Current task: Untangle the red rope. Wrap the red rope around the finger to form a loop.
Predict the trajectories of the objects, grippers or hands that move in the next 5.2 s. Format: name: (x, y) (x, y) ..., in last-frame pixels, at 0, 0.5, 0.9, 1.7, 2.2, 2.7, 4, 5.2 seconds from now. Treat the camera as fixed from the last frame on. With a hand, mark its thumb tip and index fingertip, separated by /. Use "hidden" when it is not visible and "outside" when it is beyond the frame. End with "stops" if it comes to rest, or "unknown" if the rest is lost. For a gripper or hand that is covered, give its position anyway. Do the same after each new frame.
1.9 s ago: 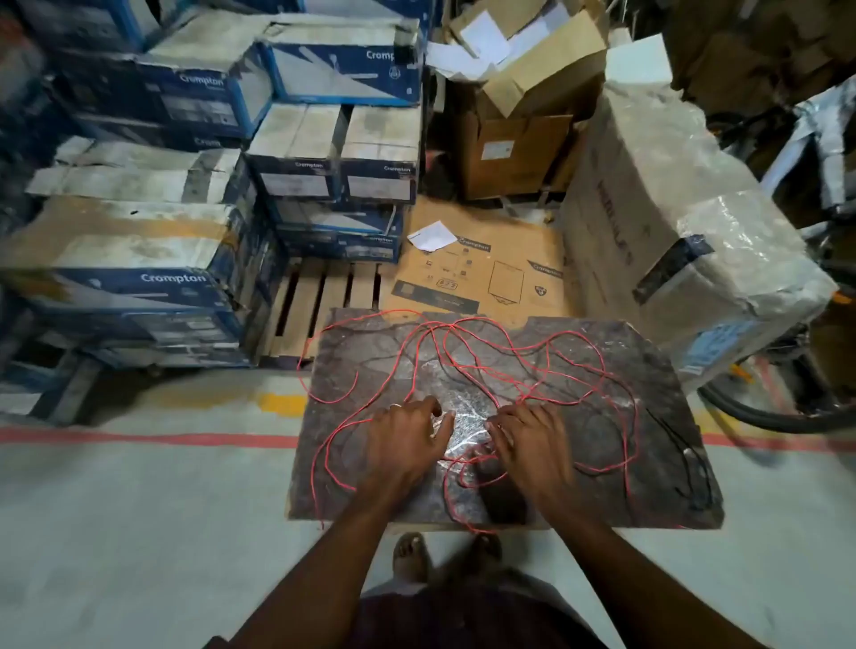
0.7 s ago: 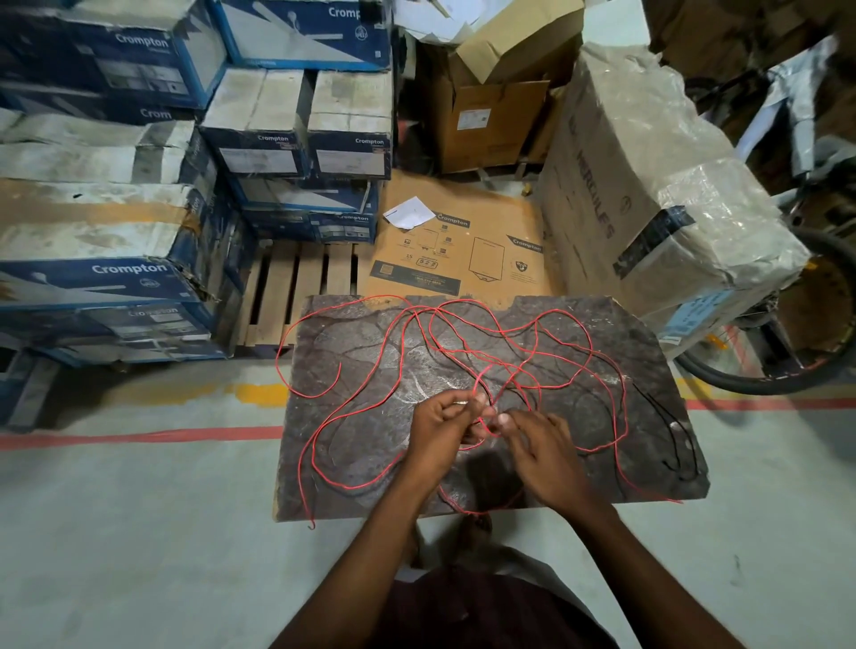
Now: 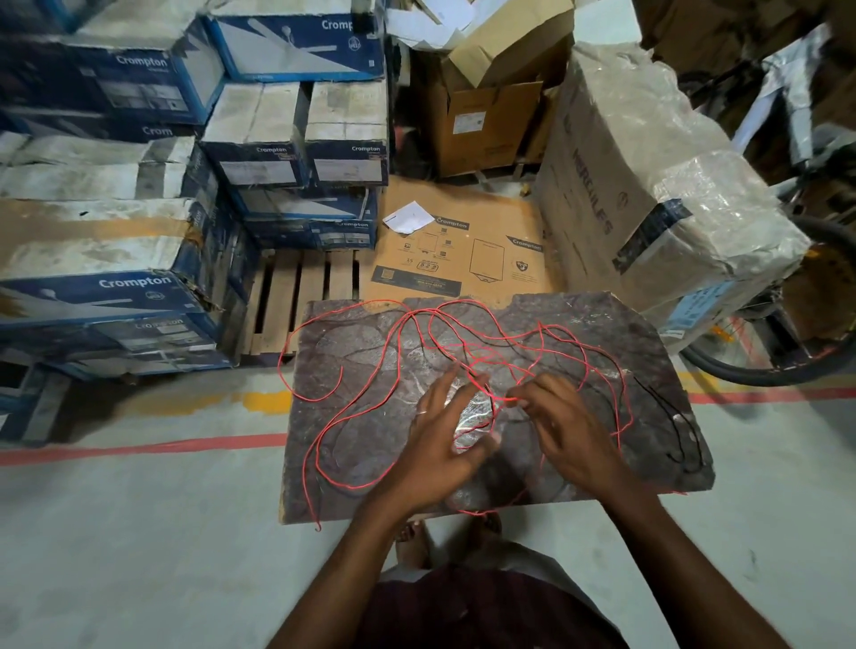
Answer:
red rope: (481, 383) (478, 377) (480, 379) (468, 375) (473, 370) (499, 371) (571, 355) (521, 359)
left hand: (496, 439)/(492, 381) (436, 336)/(417, 360) (326, 425)/(324, 414) (308, 359)/(318, 367) (378, 264)/(405, 252) (474, 123)/(571, 118) outside (544, 182)/(595, 173)
right hand: (526, 404)/(505, 397) (513, 419)/(496, 418) (493, 483)/(480, 475) (510, 473)/(522, 458) (576, 340)/(577, 303) (518, 201)/(511, 219) (660, 246)/(648, 269) (616, 90)/(606, 87)

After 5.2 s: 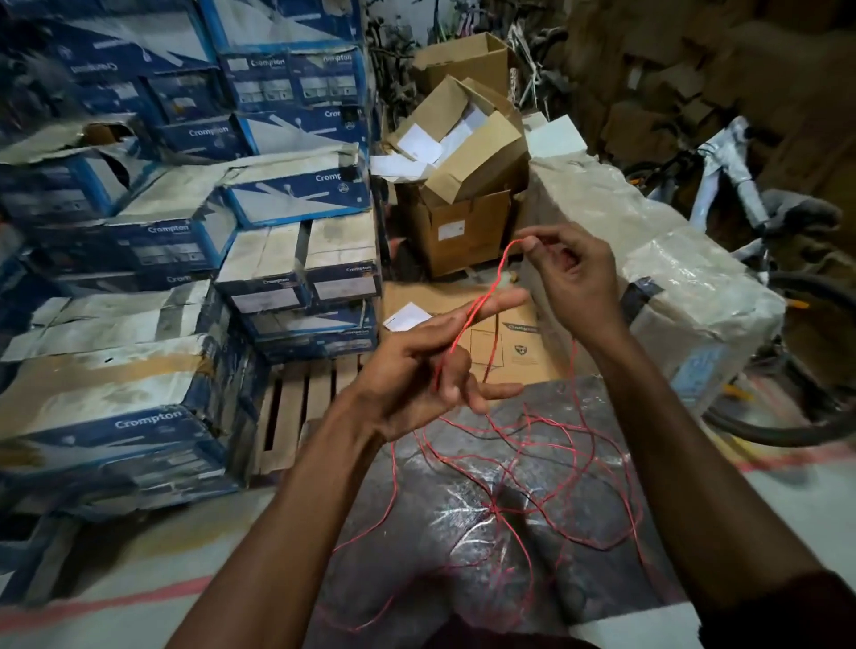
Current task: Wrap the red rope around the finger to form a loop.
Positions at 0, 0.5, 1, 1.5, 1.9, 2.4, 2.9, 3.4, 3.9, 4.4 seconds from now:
red rope: (495, 475) (491, 486) (472, 465) (494, 475) (490, 483) (478, 475) (472, 470) (487, 473) (449, 446) (434, 433)
left hand: (471, 326)/(517, 310) (467, 241)/(480, 270) (407, 229)/(427, 260) (475, 350)/(510, 351) (453, 323)/(506, 318) (421, 263)/(454, 267) (450, 307)/(457, 324) (466, 368)/(491, 429) (342, 246)/(331, 271) (321, 222)/(354, 248)
right hand: (528, 237)/(521, 233) (493, 316)/(478, 321) (477, 441)/(490, 461) (527, 306)/(519, 310) (502, 287)/(493, 292) (468, 396)/(462, 430) (506, 426)/(494, 424) (520, 321)/(515, 326) (503, 387)/(506, 413) (511, 461)/(511, 461)

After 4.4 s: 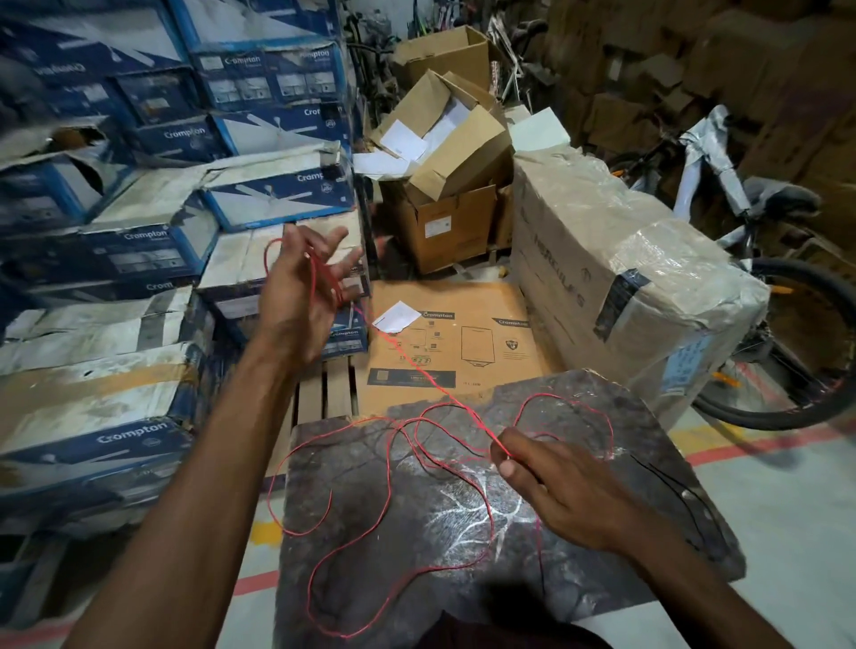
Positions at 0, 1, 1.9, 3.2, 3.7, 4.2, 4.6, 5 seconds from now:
red rope: (421, 442) (421, 444) (425, 451) (439, 434) (437, 461) (457, 466) (428, 420) (427, 424)
left hand: (296, 226)/(331, 252) (329, 296)/(402, 267) (409, 298)/(413, 267) (334, 238)/(369, 212) (427, 330)/(440, 312) (448, 409)/(470, 507) (336, 266)/(310, 320) (290, 229)/(313, 276)
right hand: (502, 466)/(502, 466) (486, 375)/(483, 395) (522, 462)/(556, 489) (480, 463)/(481, 496) (526, 411)/(517, 419) (529, 322)/(523, 325) (495, 397)/(494, 426) (492, 460)/(510, 490)

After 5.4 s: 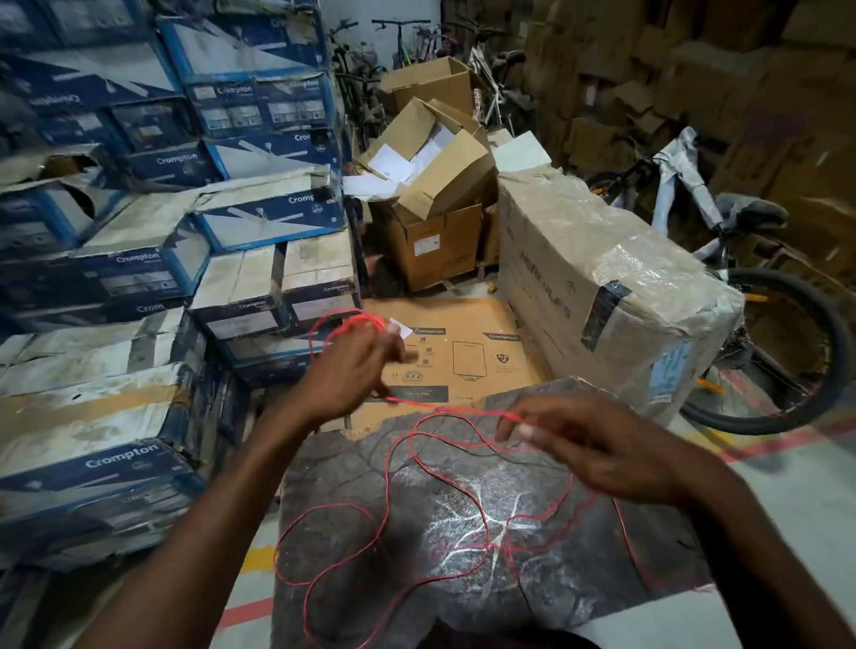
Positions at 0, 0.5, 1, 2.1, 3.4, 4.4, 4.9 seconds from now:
red rope: (421, 435) (483, 502) (408, 419) (456, 458) (425, 442) (393, 379) (429, 433)
left hand: (393, 325)/(397, 363) (467, 441)/(411, 510) (308, 271)/(297, 299) (440, 412)/(448, 480) (417, 355)/(432, 335) (317, 262)/(370, 239) (427, 394)/(436, 402)
right hand: (517, 428)/(500, 440) (509, 347)/(521, 351) (495, 435)/(503, 450) (557, 285)/(555, 283) (522, 402)/(511, 404) (490, 458)/(495, 478) (524, 381)/(507, 368)

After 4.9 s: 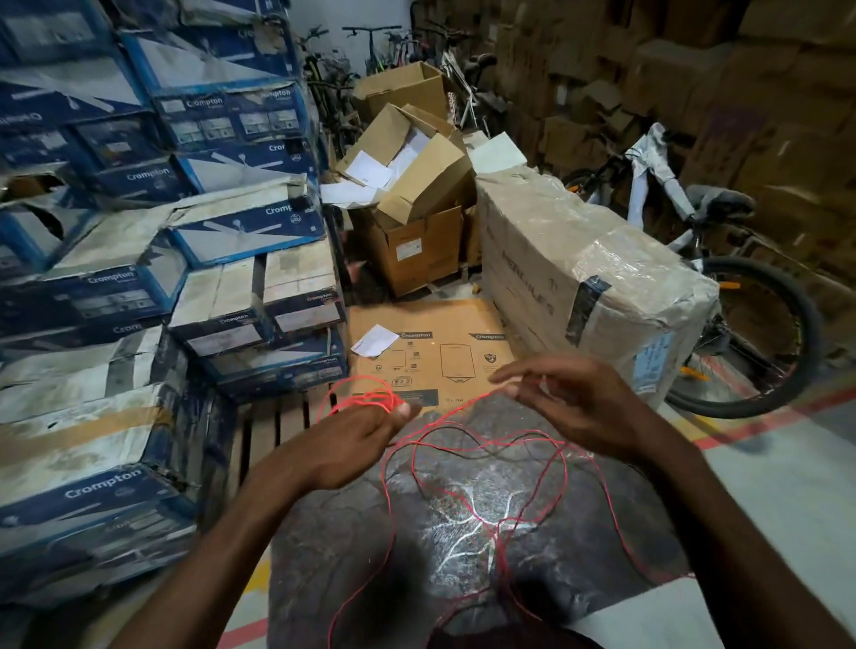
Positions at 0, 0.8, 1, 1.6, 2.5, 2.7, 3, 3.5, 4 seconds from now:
red rope: (415, 442) (398, 382) (380, 379) (360, 398) (361, 360) (357, 328) (343, 316) (335, 333) (413, 406)
left hand: (410, 403)/(421, 409) (338, 307)/(330, 335) (317, 302)/(313, 320) (340, 316)/(363, 342) (292, 291)/(364, 270) (288, 271)/(351, 229) (265, 264)/(320, 231) (290, 267)/(319, 243) (419, 366)/(426, 447)
right hand: (506, 384)/(488, 372) (455, 416)/(446, 430) (467, 446)/(467, 469) (504, 443)/(493, 458) (455, 327)/(460, 341) (446, 331)/(442, 345) unknown

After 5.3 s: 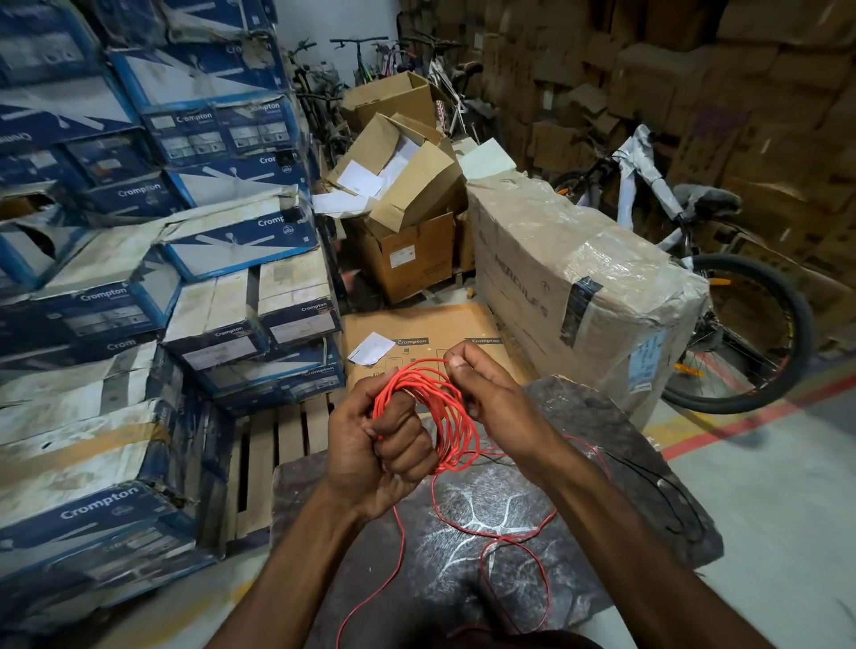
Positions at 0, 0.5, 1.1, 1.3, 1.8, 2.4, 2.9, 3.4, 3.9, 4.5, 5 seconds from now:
red rope: (439, 415) (451, 402) (471, 400) (462, 391) (453, 393) (442, 397) (434, 399) (443, 411) (458, 409) (461, 419) (457, 428)
left hand: (415, 375)/(384, 424) (404, 350)/(402, 415) (439, 353)/(452, 390) (425, 348)/(449, 372) (411, 352)/(435, 375) (397, 371)/(410, 399) (385, 373)/(404, 400) (400, 373)/(412, 405) (414, 386)/(436, 401) (414, 405)/(426, 415) (411, 411)/(422, 424)
right hand: (450, 362)/(453, 380) (462, 352)/(457, 373) (490, 362)/(487, 371) (477, 377)/(472, 373) (478, 384)/(461, 366) (465, 376)/(467, 351) (454, 381)/(433, 384) (469, 402)/(444, 419) (485, 390)/(458, 410) (496, 406)/(481, 401) (505, 392)/(492, 398)

